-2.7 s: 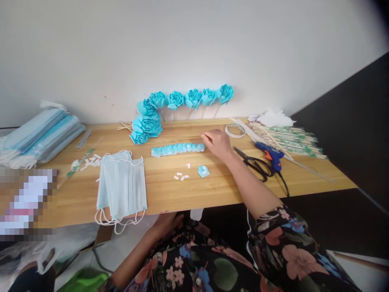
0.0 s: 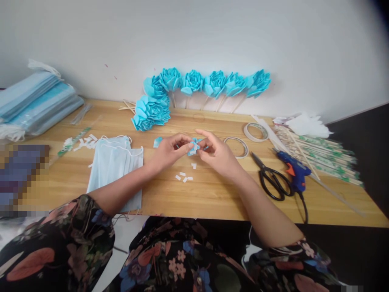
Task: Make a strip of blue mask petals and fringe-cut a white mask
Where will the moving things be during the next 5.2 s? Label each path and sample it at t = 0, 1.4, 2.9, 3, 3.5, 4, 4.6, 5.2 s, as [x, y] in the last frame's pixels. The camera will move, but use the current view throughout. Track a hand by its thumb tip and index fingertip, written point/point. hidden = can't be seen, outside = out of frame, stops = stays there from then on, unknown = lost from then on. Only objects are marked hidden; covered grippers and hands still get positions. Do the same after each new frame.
left hand: [195, 145]/[192, 145] [193, 149]/[190, 153] [198, 149]/[192, 152] [199, 148]/[191, 152] [198, 148]/[191, 152] [197, 149]/[192, 152] [190, 139]/[185, 142] [192, 144]/[187, 148]
right hand: [199, 152]/[193, 131] [198, 148]/[197, 151] [198, 148]/[196, 152] [198, 148]/[196, 151] [197, 148]/[195, 151] [199, 147]/[196, 151] [201, 149]/[199, 155] [208, 148]/[204, 147]

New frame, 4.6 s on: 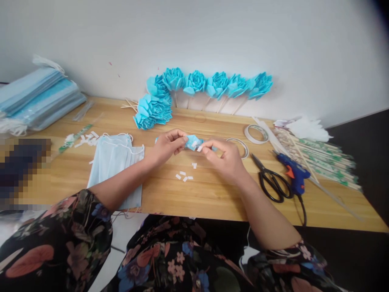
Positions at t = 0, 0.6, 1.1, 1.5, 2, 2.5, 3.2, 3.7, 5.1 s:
single folded blue mask petal: [193, 143] [195, 148] [195, 151] [197, 147] [196, 141] [193, 141] [193, 143] [193, 144] [197, 140]
left hand: [191, 139]/[186, 142] [194, 144]/[189, 147] [194, 146]/[190, 150] [194, 142]/[191, 151] [192, 147]/[186, 151] [193, 147]/[186, 152] [194, 149]/[189, 154] [194, 149]/[188, 154] [192, 145]/[186, 151]
right hand: [203, 149]/[200, 154] [209, 148]/[205, 147] [205, 144]/[199, 144] [205, 144]/[202, 147] [211, 139]/[206, 137] [199, 147]/[196, 149] [199, 148]/[197, 152] [199, 148]/[197, 153] [199, 149]/[207, 154]

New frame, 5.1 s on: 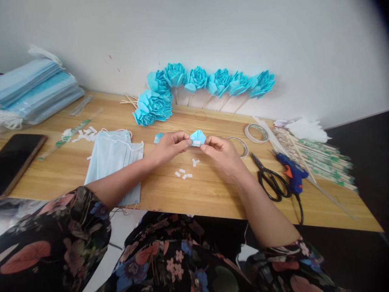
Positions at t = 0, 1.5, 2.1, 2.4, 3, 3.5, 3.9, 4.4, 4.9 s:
single folded blue mask petal: [198, 138] [193, 141] [193, 141] [195, 141] [193, 132] [199, 139] [235, 114] [231, 122] [218, 133]
strip of blue mask petals: [159, 138] [159, 138] [159, 138] [159, 138] [159, 138] [159, 138] [159, 138] [159, 138] [189, 140]
left hand: [193, 142]/[186, 148] [196, 147]/[187, 151] [196, 148]/[187, 151] [196, 147]/[187, 151] [192, 140]/[184, 142] [195, 146]/[190, 149] [209, 131]/[205, 136] [212, 141]/[208, 142] [204, 130]/[201, 130]
right hand: [200, 146]/[208, 152] [199, 145]/[195, 148] [200, 145]/[196, 150] [202, 143]/[199, 147] [201, 156]/[196, 153] [207, 139]/[205, 141] [241, 114]/[242, 120] [237, 123]/[236, 129] [223, 133]/[222, 138]

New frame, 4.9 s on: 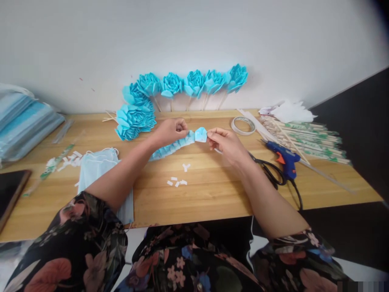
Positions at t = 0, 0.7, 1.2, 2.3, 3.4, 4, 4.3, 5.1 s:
left hand: [187, 133]/[185, 134] [189, 134]/[186, 135] [192, 134]/[188, 134] [190, 136]/[196, 124] [190, 136]/[195, 122] [192, 140]/[197, 127] [191, 139]/[195, 126] [193, 142]/[200, 128]
right hand: [205, 134]/[207, 138] [203, 136]/[204, 140] [204, 137]/[204, 140] [197, 136]/[197, 125] [191, 143]/[196, 123] [194, 143]/[192, 129] stops

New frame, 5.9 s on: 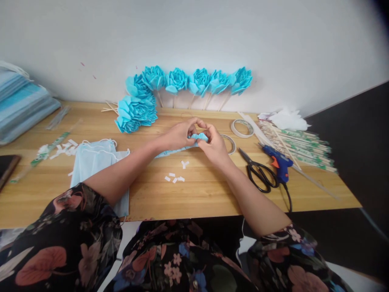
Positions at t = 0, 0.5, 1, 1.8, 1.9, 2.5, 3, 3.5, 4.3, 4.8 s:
left hand: [196, 142]/[204, 130] [196, 139]/[203, 123] [198, 138]/[204, 123] [195, 139]/[202, 121] [196, 140]/[204, 121] [198, 138]/[204, 120] [197, 139]/[204, 122] [197, 143]/[206, 126] [197, 136]/[202, 119] [196, 139]/[203, 118]
right hand: [197, 140]/[198, 127] [198, 137]/[199, 121] [195, 140]/[197, 124] [194, 143]/[195, 126] [199, 139]/[200, 122] [206, 135]/[205, 121] [206, 132]/[205, 120] [197, 143]/[195, 127] [194, 140]/[198, 123] [193, 140]/[196, 123]

